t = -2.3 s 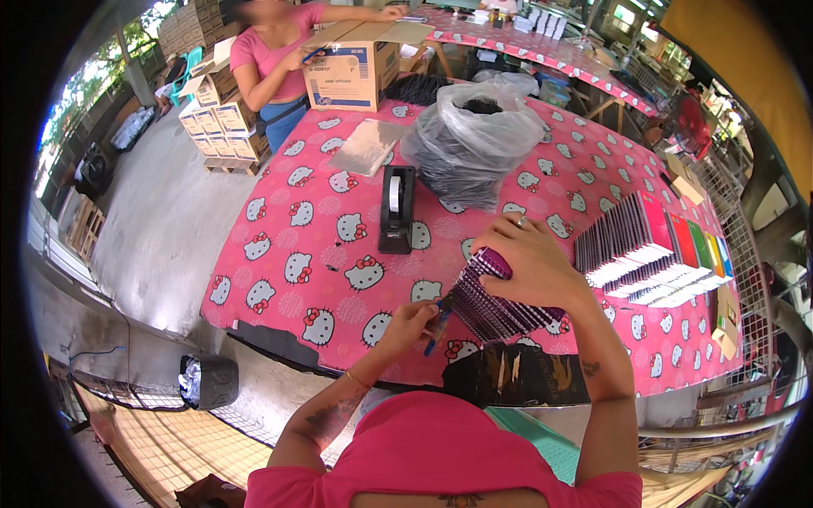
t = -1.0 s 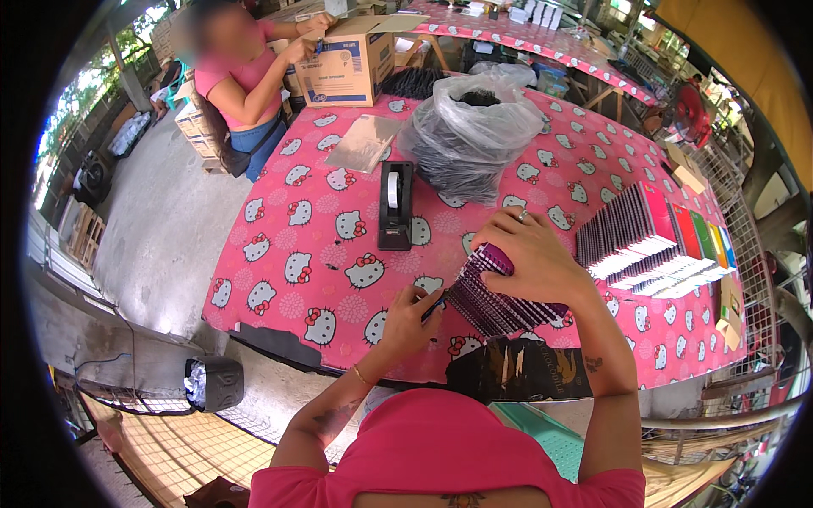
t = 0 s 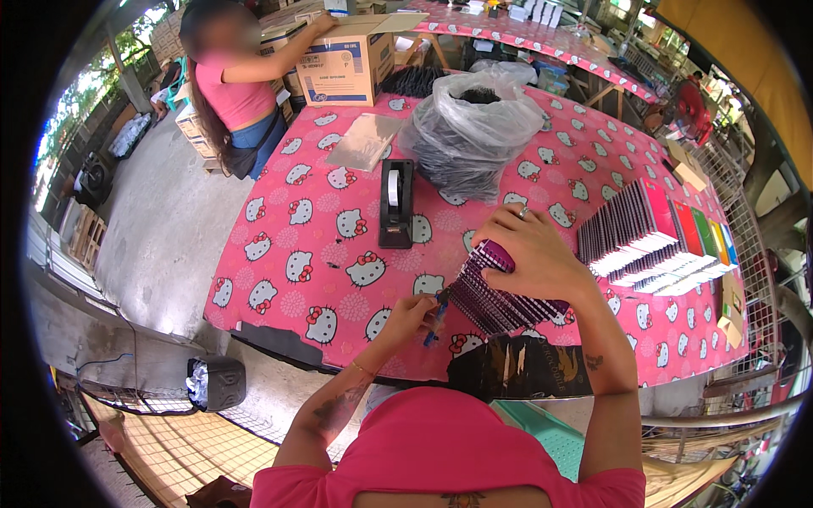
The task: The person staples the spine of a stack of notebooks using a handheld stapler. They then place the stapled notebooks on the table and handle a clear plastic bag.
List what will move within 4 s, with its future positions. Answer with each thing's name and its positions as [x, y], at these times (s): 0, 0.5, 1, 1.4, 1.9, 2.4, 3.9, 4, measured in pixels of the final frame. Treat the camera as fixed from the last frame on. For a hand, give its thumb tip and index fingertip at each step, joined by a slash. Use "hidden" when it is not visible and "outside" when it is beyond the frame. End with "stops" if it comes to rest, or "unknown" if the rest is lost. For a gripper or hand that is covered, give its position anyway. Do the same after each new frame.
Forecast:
left hand: [431, 302]/[444, 303] [430, 301]/[441, 304] [431, 305]/[442, 305] [425, 305]/[433, 308] [428, 309]/[434, 313] [434, 310]/[429, 303] [436, 311]/[431, 313] [436, 311]/[432, 315]

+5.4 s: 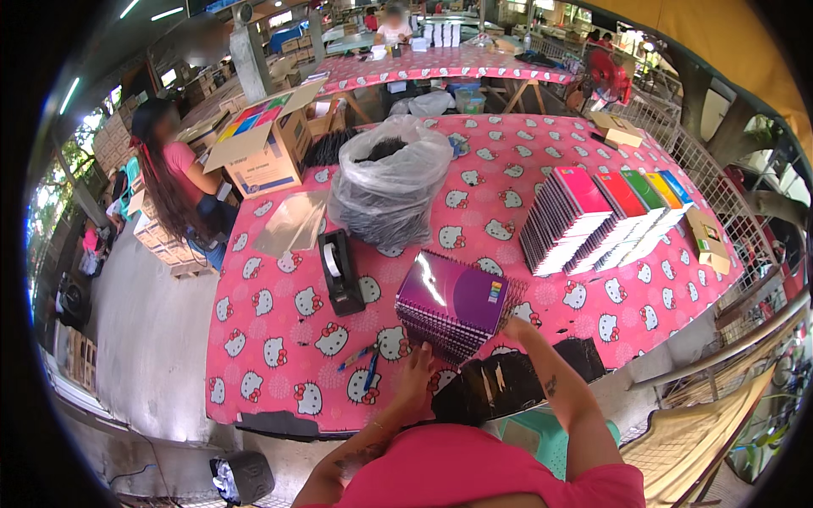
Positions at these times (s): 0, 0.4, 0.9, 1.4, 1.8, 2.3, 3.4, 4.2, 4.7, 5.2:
blue-handled pliers: [365, 362] [365, 362] [365, 362] [365, 362] [365, 362] [365, 362] [399, 328] [415, 326] [414, 328] [419, 336]
stack of purple spiral notebooks: [451, 305] [452, 300] [445, 292] [458, 291] [458, 285] [457, 292] [457, 306] stops
left hand: [423, 346]/[427, 345] [430, 306]/[436, 302] [405, 319]/[409, 309] [416, 325]/[420, 316] [417, 254]/[422, 233] [368, 325]/[359, 303] [406, 324]/[416, 308] [422, 308]/[435, 308] [417, 307]/[431, 305] [420, 318]/[434, 317]
right hand: [491, 319]/[484, 309] [473, 351]/[467, 352] [488, 341]/[481, 340] [497, 314]/[475, 308] [516, 271]/[509, 239] [521, 267]/[521, 228] [402, 284]/[398, 272] [400, 273]/[400, 264] [399, 281]/[399, 272] [397, 274]/[395, 266]

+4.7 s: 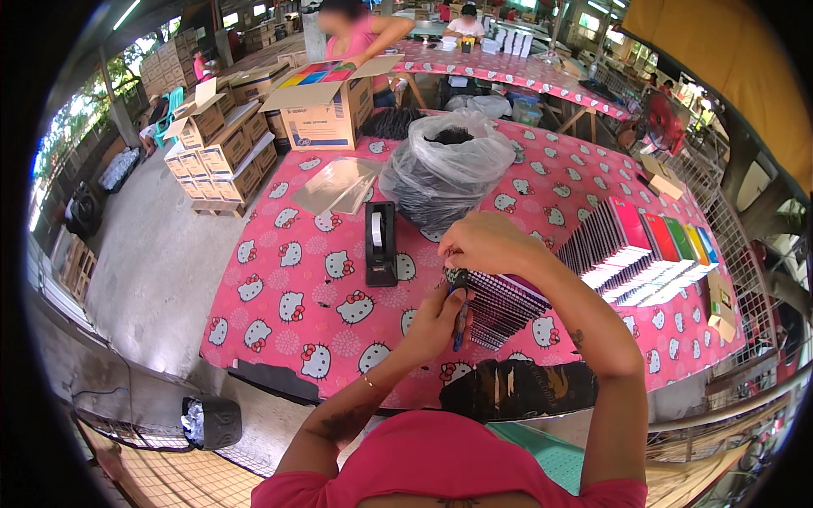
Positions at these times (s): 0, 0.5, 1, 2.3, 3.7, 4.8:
blue-handled pliers: [459, 311] [462, 320] [463, 319] [461, 321] [457, 328] [457, 336]
stack of purple spiral notebooks: [500, 300] [500, 299] [500, 299] [503, 291] [508, 283] [508, 277]
left hand: [461, 293]/[471, 295] [462, 305]/[472, 307] [467, 302]/[476, 306] [458, 306]/[466, 309] [456, 314]/[462, 317] [456, 320]/[462, 322]
right hand: [450, 264]/[451, 256] [450, 257]/[449, 249] [449, 264]/[444, 258] [445, 279]/[451, 265] [448, 291]/[448, 276] [442, 287]/[441, 281]

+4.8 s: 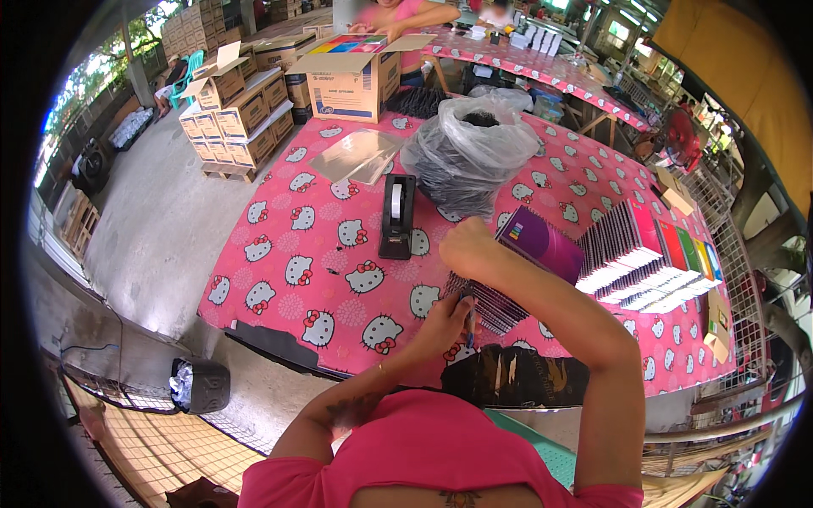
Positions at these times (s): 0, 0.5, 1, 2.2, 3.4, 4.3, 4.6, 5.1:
right hand: [459, 264]/[457, 258] [460, 263]/[462, 261] [461, 261]/[461, 260] [449, 268]/[449, 265] [451, 275]/[450, 271] [444, 275]/[443, 274] stops

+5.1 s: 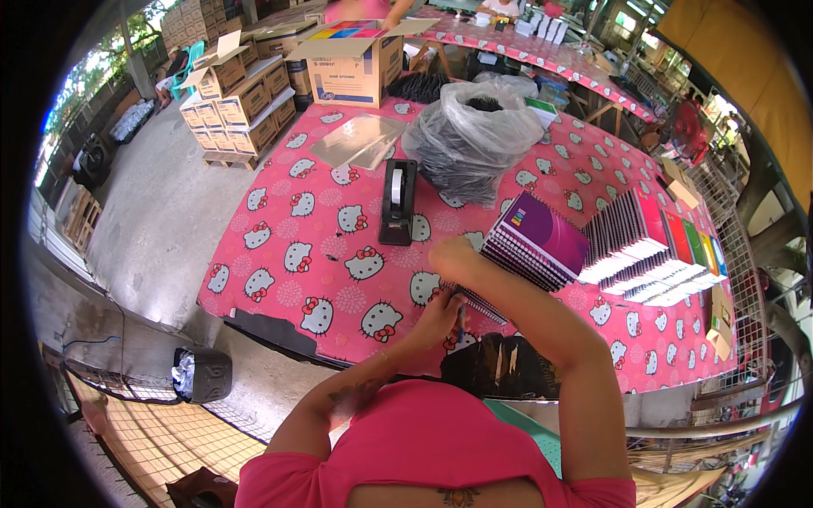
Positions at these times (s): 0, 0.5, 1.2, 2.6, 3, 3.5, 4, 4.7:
blue-handled pliers: [457, 312] [456, 312] [456, 314] [454, 321] [452, 322] [454, 324] [452, 325] [434, 319]
left hand: [459, 296]/[463, 303] [459, 297]/[461, 304] [459, 301]/[462, 307] [455, 303]/[461, 309] [453, 308]/[458, 316] [455, 309]/[459, 318] [453, 307]/[459, 316] [437, 313]/[436, 318]
right hand: [444, 267]/[443, 264] [443, 267]/[443, 264] [440, 270]/[439, 267] [438, 276]/[435, 273] [439, 281]/[437, 278] [438, 282]/[435, 279] [437, 282]/[435, 280] [399, 252]/[389, 236]

